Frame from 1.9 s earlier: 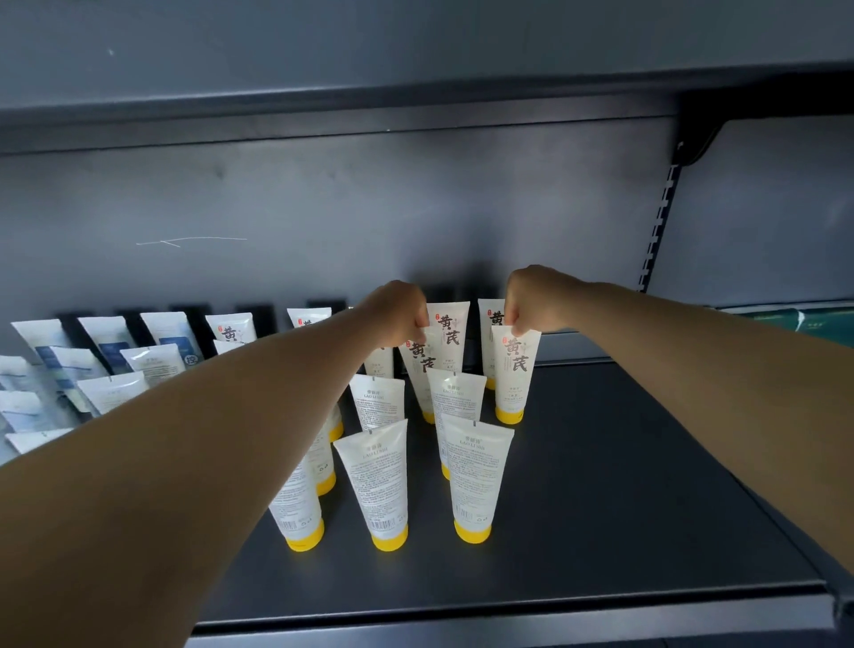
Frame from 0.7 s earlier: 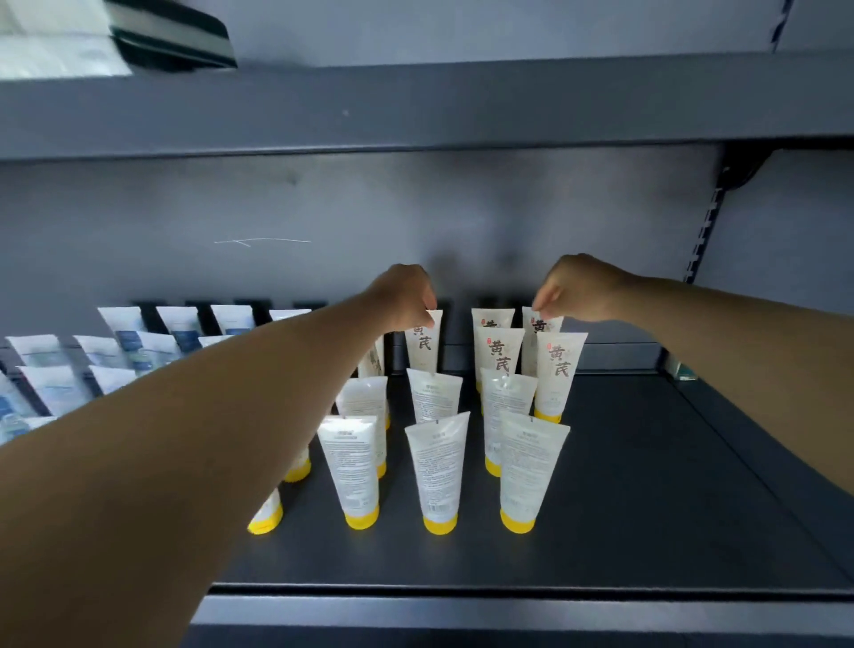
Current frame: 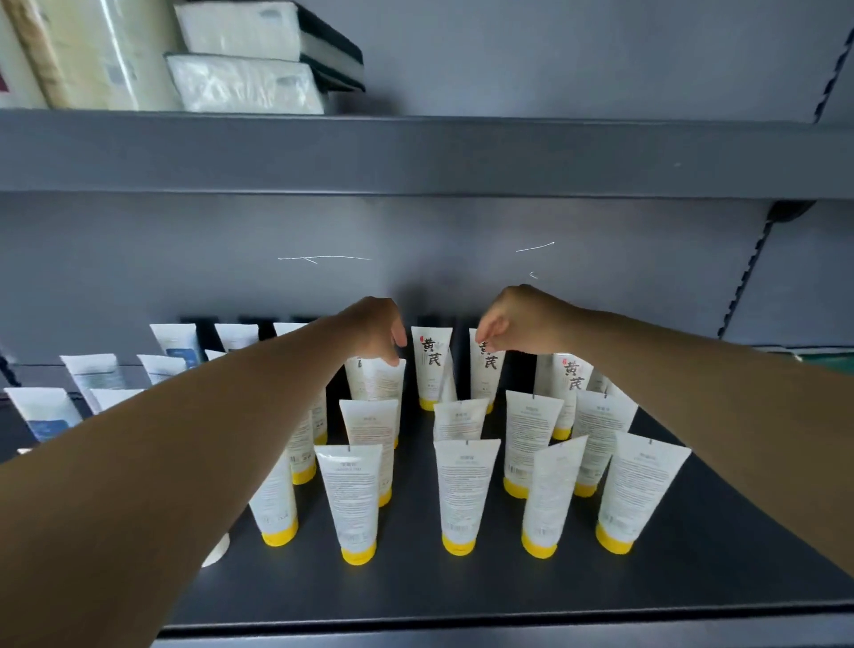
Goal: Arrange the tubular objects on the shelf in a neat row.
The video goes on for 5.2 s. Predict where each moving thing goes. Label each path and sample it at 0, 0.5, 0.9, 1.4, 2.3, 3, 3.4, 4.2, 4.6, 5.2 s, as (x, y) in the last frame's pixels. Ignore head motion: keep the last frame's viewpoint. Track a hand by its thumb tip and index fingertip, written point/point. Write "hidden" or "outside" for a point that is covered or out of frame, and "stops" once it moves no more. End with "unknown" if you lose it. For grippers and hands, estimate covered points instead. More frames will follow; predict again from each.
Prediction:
white tube with yellow cap: (447, 385) (442, 399) (465, 387) (495, 392) (496, 393) (497, 391) (495, 390) (496, 392) (496, 389) (486, 385)
white tube with yellow cap: (383, 382) (379, 383) (379, 382) (386, 383) (390, 382) (391, 385) (389, 389) (428, 385) stops
left hand: (397, 362)/(402, 340) (386, 362)/(390, 353) (389, 363)/(393, 353) (389, 361)/(393, 351) (391, 359)/(390, 347) (367, 348)/(398, 343) (381, 346)/(386, 349) (426, 346)/(426, 341) (428, 349)/(427, 343) (365, 342)/(370, 329)
right hand: (488, 344)/(477, 339) (450, 363)/(438, 366) (452, 364)/(448, 365) (490, 352)/(482, 348) (488, 353)/(486, 348) (491, 351)/(486, 346) (490, 352)/(486, 346) (489, 353)/(482, 348) (490, 354)/(484, 349) (465, 340)/(460, 339)

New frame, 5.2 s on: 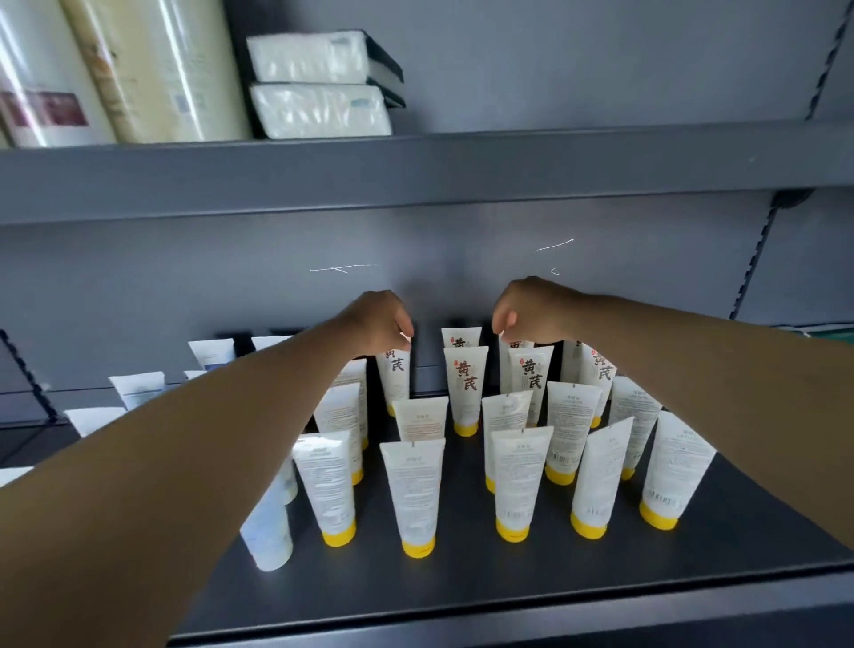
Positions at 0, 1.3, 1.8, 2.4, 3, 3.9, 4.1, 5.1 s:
white tube with yellow cap: (354, 377) (354, 377) (354, 377) (351, 382) (396, 385) (392, 393) (386, 398) (399, 394)
left hand: (407, 344)/(409, 332) (246, 357)/(248, 343) (280, 369)/(293, 351) (288, 366)/(294, 353) stops
right hand: (505, 336)/(499, 335) (334, 351)/(341, 342) (345, 353)/(344, 345) (330, 367)/(333, 361) (380, 358)/(388, 349) (394, 355)/(383, 350) (385, 362)/(384, 361) (390, 360)/(392, 351)

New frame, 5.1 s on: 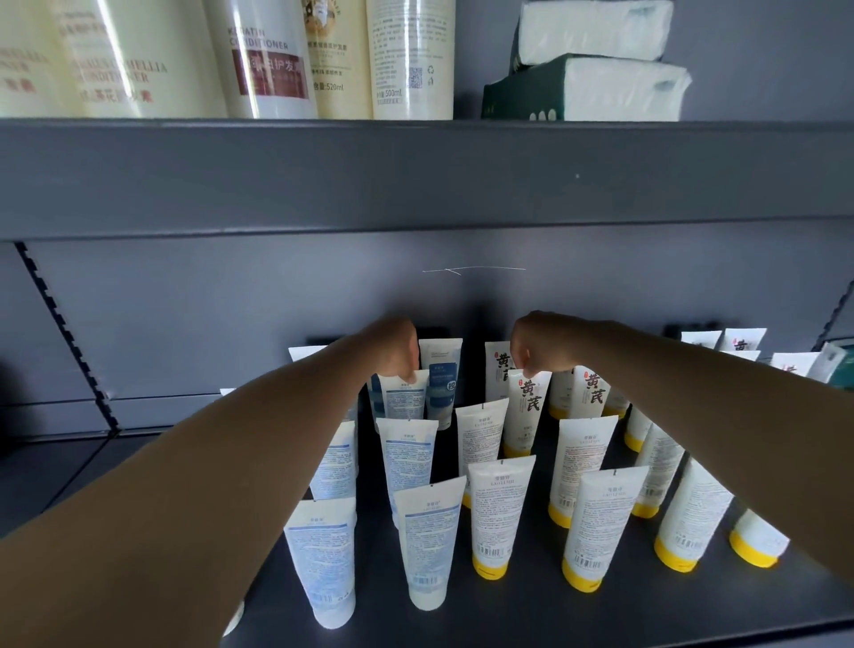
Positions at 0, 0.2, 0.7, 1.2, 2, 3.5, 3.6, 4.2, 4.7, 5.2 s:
white tube with yellow cap: (524, 408) (525, 408) (527, 406) (525, 406) (518, 408) (522, 407) (509, 398) (509, 398) hidden hidden
white tube with blue label: (403, 397) (406, 396) (437, 409) (443, 412) (447, 405) (453, 401) stops
left hand: (415, 379)/(410, 363) (419, 376)/(412, 360) (436, 365)/(437, 352) (437, 373)/(443, 363) (450, 367)/(451, 354) (458, 359)/(456, 354) (443, 348)/(439, 348) (263, 382)/(269, 366) (262, 394)/(263, 379) (265, 396)/(263, 376)
right hand: (521, 371)/(515, 360) (521, 371)/(515, 359) (524, 371)/(518, 359) (521, 371)/(513, 359) (512, 371)/(503, 363) (518, 373)/(515, 361) (520, 363)/(521, 357) (356, 359)/(350, 362) (331, 378)/(321, 382) (338, 372)/(323, 378)

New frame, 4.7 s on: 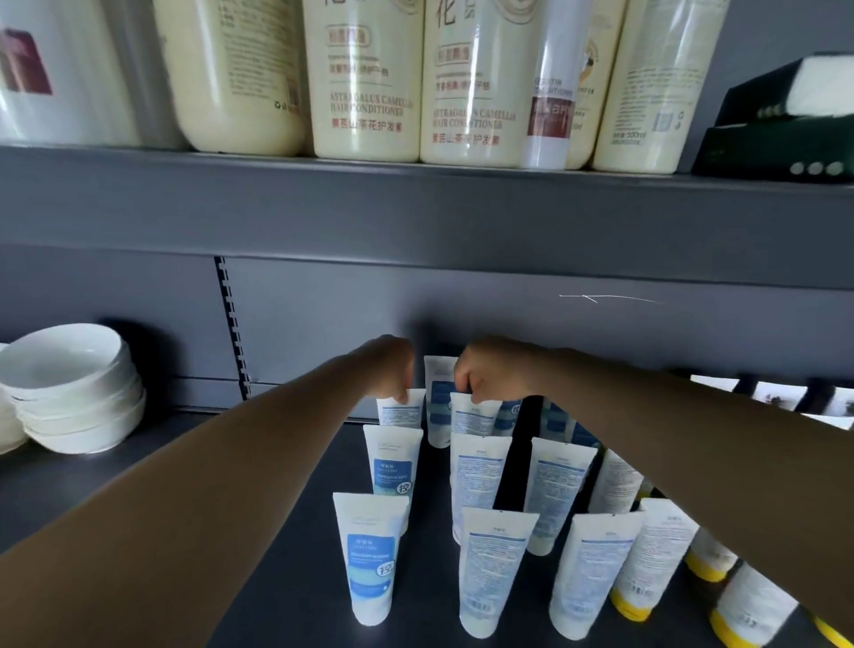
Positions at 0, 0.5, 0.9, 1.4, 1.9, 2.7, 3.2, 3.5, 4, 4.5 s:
white tube with blue label: (474, 415) (476, 414) (476, 415) (496, 419) (520, 427) stops
white tube with blue label: (400, 410) (400, 410) (400, 409) (398, 409) (400, 409) (403, 410) (425, 426) (426, 426) (434, 429) (438, 422)
left hand: (407, 398)/(404, 383) (410, 399)/(404, 380) (410, 397)/(405, 377) (408, 396)/(404, 379) (408, 395)/(405, 380) (416, 393)/(410, 376) (432, 385)/(419, 376) (415, 361)/(435, 371) (430, 380)/(437, 379) (433, 384)/(432, 373)
right hand: (477, 391)/(464, 394) (481, 386)/(465, 390) (486, 383)/(467, 397) (493, 395)/(490, 395) (519, 387)/(518, 387) (515, 391)/(531, 391) (518, 391)/(528, 389) (517, 393)/(524, 386) (517, 392)/(525, 385) (517, 393)/(531, 391)

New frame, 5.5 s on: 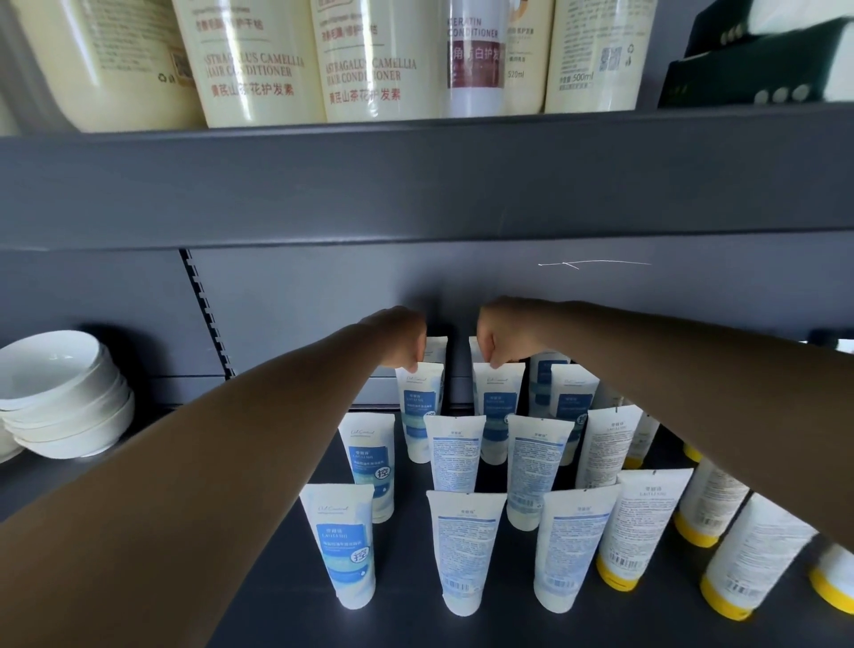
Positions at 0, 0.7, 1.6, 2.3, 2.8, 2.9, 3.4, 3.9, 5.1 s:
white tube with blue label: (419, 404) (419, 385) stops
left hand: (419, 363)/(420, 354) (432, 345)/(432, 334) (671, 447)/(660, 387) outside outside outside outside outside outside
right hand: (490, 360)/(496, 358) (517, 347)/(517, 348) outside unknown

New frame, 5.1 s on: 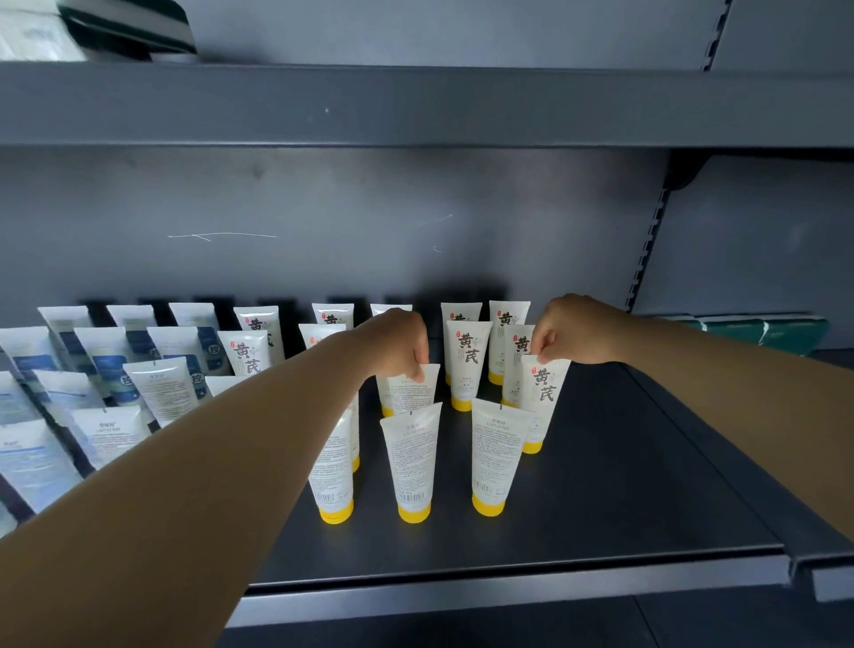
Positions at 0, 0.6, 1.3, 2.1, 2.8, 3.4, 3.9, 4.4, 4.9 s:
white tube with yellow cap: (540, 398) (534, 400) (528, 399) (525, 400) (522, 399) (521, 400) (525, 392) (525, 392) hidden
white tube with yellow cap: (412, 390) (410, 391) (442, 403) (453, 407) (458, 399) (473, 393) (467, 398) hidden hidden
left hand: (423, 374)/(422, 365) (423, 375)/(422, 363) (444, 366)/(430, 359) (440, 347)/(465, 352) (466, 365)/(455, 366) (474, 364)/(468, 363) (388, 342)/(393, 325) (253, 375)/(261, 359) (257, 381)/(262, 367)
right hand: (538, 357)/(528, 354) (532, 358)/(522, 355) (535, 359)/(522, 354) (535, 359)/(521, 351) (533, 359)/(521, 352) (534, 358)/(521, 352) (507, 329)/(493, 326) (342, 357)/(326, 352) (321, 374)/(312, 372)

